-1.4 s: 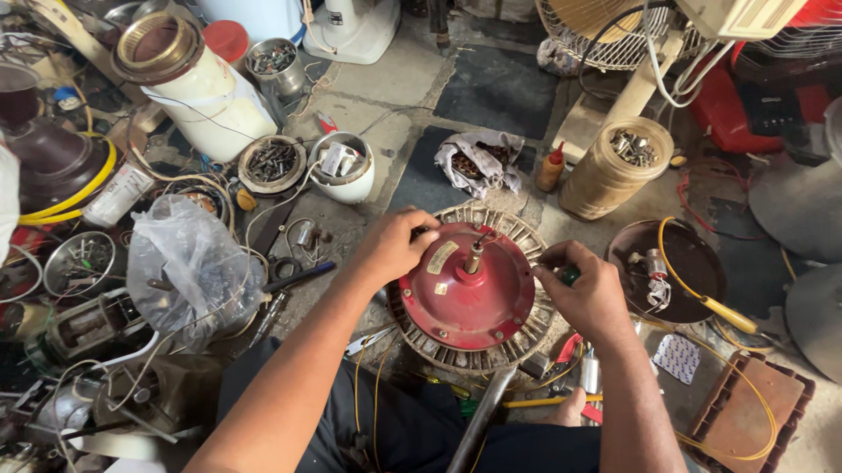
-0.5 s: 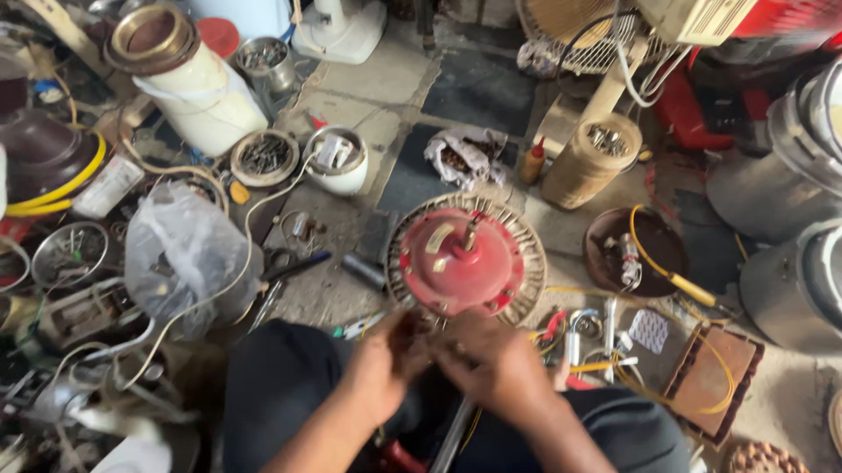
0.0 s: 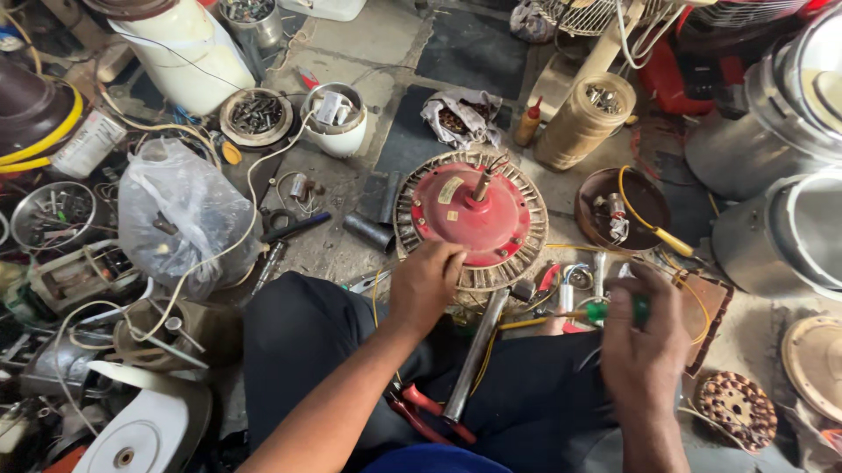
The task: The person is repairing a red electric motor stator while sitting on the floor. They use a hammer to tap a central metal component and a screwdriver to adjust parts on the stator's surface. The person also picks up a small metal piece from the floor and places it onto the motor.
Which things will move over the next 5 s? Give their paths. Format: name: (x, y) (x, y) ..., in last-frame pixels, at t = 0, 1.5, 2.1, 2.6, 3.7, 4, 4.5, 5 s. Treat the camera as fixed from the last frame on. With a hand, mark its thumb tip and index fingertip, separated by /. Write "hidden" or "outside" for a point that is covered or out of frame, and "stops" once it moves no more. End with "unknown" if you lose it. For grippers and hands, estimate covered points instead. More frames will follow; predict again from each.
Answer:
red round motor housing with shaft: (470, 214) (470, 214) (470, 214) (470, 214) (480, 222) (479, 222) (493, 225) (497, 230)
green and yellow screwdriver: (592, 311) (594, 272) (586, 264) (555, 249) (534, 312) (555, 310) (476, 283) (606, 287)
left hand: (465, 253)/(461, 247) (361, 180)/(359, 195) (300, 238)/(298, 235) (337, 186)/(318, 171) (491, 192)/(493, 172) (487, 191)/(492, 173) (500, 205)/(506, 181) (520, 214)/(504, 170)
right hand: (624, 292)/(640, 269) (592, 282)/(595, 274) (587, 278)/(591, 269) (559, 273)/(559, 264) (533, 339)/(540, 304) (550, 325)/(548, 297) (506, 293)/(485, 293) (603, 306)/(613, 284)

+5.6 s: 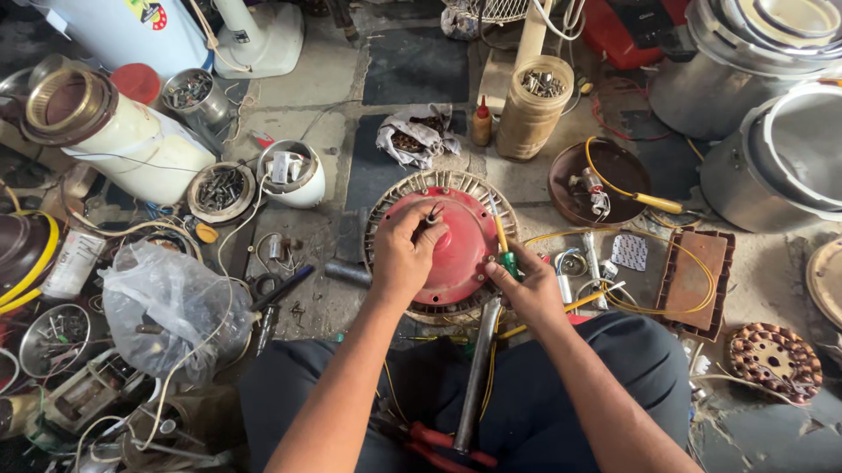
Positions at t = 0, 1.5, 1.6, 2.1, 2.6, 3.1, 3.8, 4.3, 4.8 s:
red round motor housing with shaft: (443, 247) (434, 239) (433, 238) (434, 239) (430, 241) (426, 232) (432, 233) stops
green and yellow screwdriver: (504, 247) (513, 323) (512, 319) (503, 261) (500, 307) (517, 306) (526, 304) (526, 302) (532, 325)
left hand: (445, 224)/(438, 207) (439, 215)/(428, 185) (439, 214)/(429, 185) (439, 214)/(427, 191) (438, 216)/(423, 199) (443, 198)/(417, 172) (460, 194)/(425, 191) (440, 198)/(431, 182) (438, 206)/(439, 186)
right hand: (489, 266)/(498, 241) (522, 323)/(521, 293) (518, 337)/(510, 308) (525, 278)/(517, 264) (513, 328)/(502, 299) (517, 321)/(513, 292) (524, 319)/(522, 288) (523, 318)/(520, 286) (531, 341)/(527, 306)

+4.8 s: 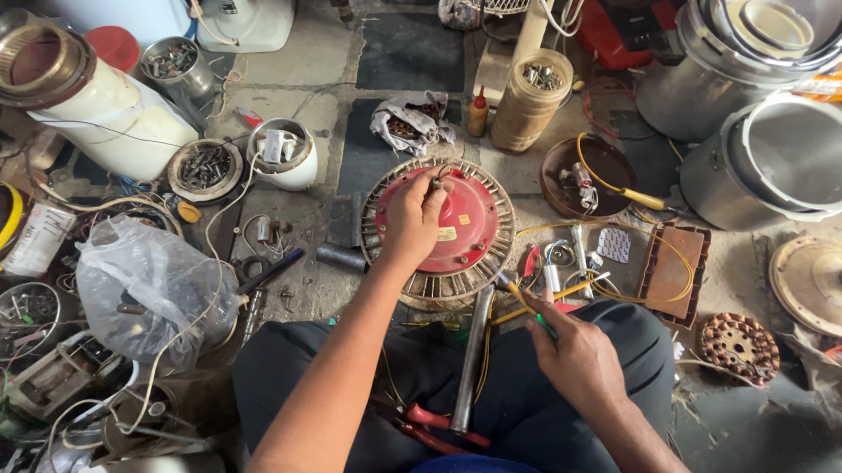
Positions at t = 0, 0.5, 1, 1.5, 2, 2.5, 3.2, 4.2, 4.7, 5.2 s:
red round motor housing with shaft: (441, 221) (443, 226) (442, 215) (433, 220) (439, 222) (437, 222) (432, 209) (442, 209) (438, 215) (438, 202)
green and yellow screwdriver: (530, 310) (516, 308) (526, 296) (532, 275) (510, 310) (486, 304) (529, 267) (527, 277) (444, 412) (421, 330)
left hand: (442, 190)/(443, 170) (448, 190)/(442, 177) (455, 176)/(450, 165) (456, 160)/(445, 180) (446, 193)/(446, 182) (447, 191)/(447, 180) (453, 187)/(439, 182) (449, 186)/(439, 175) (445, 193)/(436, 184) (407, 187)/(396, 169)
right hand: (529, 326)/(526, 292) (514, 321)/(512, 294) (520, 305)/(519, 273) (532, 282)/(524, 262) (505, 323)/(503, 291) (495, 330)/(490, 301) (524, 289)/(516, 258) (525, 300)/(518, 266) (456, 435)/(443, 404) (503, 258)/(510, 220)

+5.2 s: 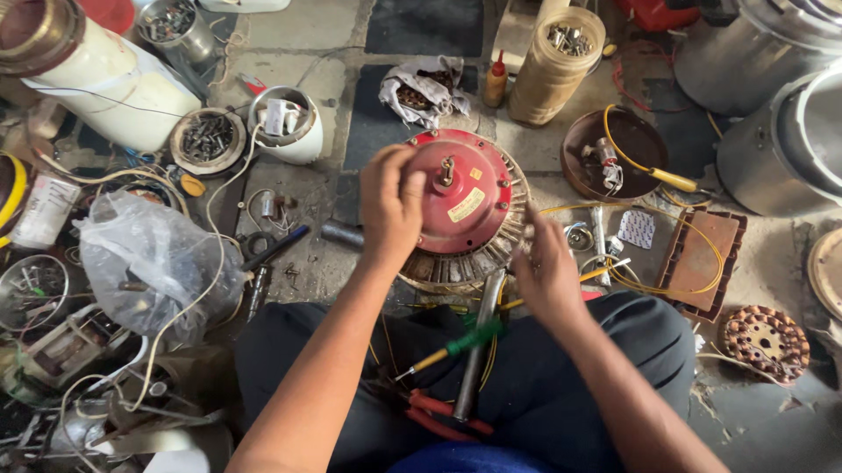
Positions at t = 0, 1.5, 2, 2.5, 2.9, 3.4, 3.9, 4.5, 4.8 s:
left hand: (419, 174)/(408, 155) (417, 240)/(368, 197) (439, 266)/(366, 197) (437, 266)/(365, 200) (438, 267)/(364, 201) (327, 241)/(298, 212) (246, 280)/(249, 270) (251, 290)/(249, 281) (251, 286)/(257, 271)
right hand: (518, 251)/(527, 211) (460, 303)/(472, 251) (471, 287)/(485, 249) (496, 236)/(516, 205) (504, 223)/(507, 189) (493, 223)/(497, 196) stops

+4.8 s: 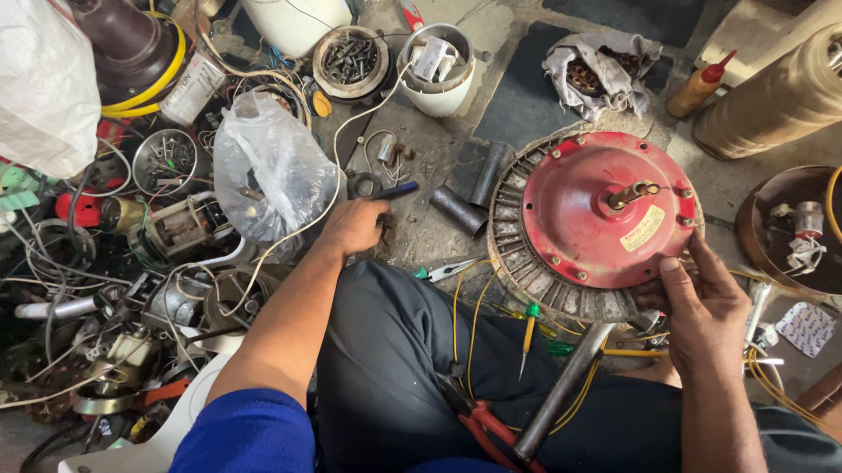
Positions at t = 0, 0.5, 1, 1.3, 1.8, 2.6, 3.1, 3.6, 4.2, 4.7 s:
small metal screw: hidden hidden (467, 214) (525, 212) (538, 199) (539, 202) (538, 199) (539, 197) (542, 198) (543, 206)
left hand: (377, 228)/(386, 215) (379, 196)/(373, 189) (466, 223)/(467, 212) (525, 217)/(528, 209) (534, 200)/(532, 192) (535, 205)/(532, 196) (535, 203)/(531, 196) (538, 199)/(529, 196) (540, 200)/(530, 198) (542, 205)/(535, 199)

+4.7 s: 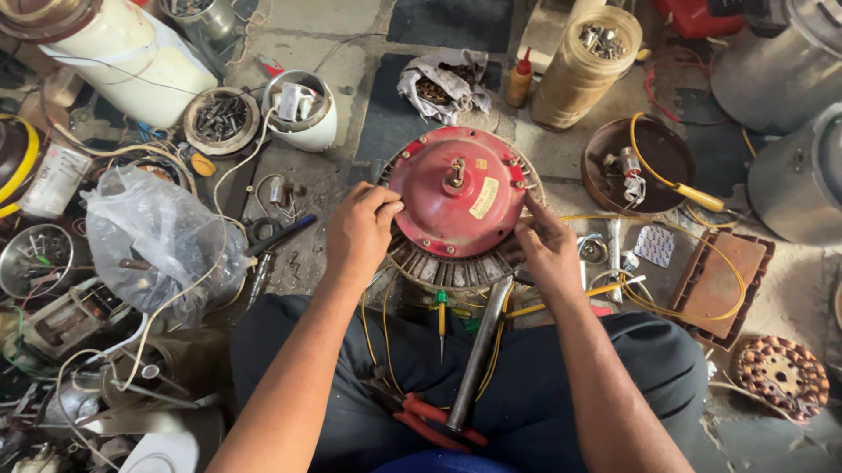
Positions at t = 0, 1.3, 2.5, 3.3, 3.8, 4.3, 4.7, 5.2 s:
left hand: (398, 202)/(392, 198) (453, 266)/(379, 180) (455, 263)/(380, 183) (455, 264)/(382, 183) (450, 265)/(381, 189) (448, 264)/(383, 188) (450, 261)/(388, 184) (450, 258)/(391, 180)
right hand: (519, 225)/(524, 194) (537, 266)/(538, 252) (503, 235)/(506, 221) (504, 233)/(510, 223) (501, 231)/(519, 234) (504, 233)/(511, 220) stops

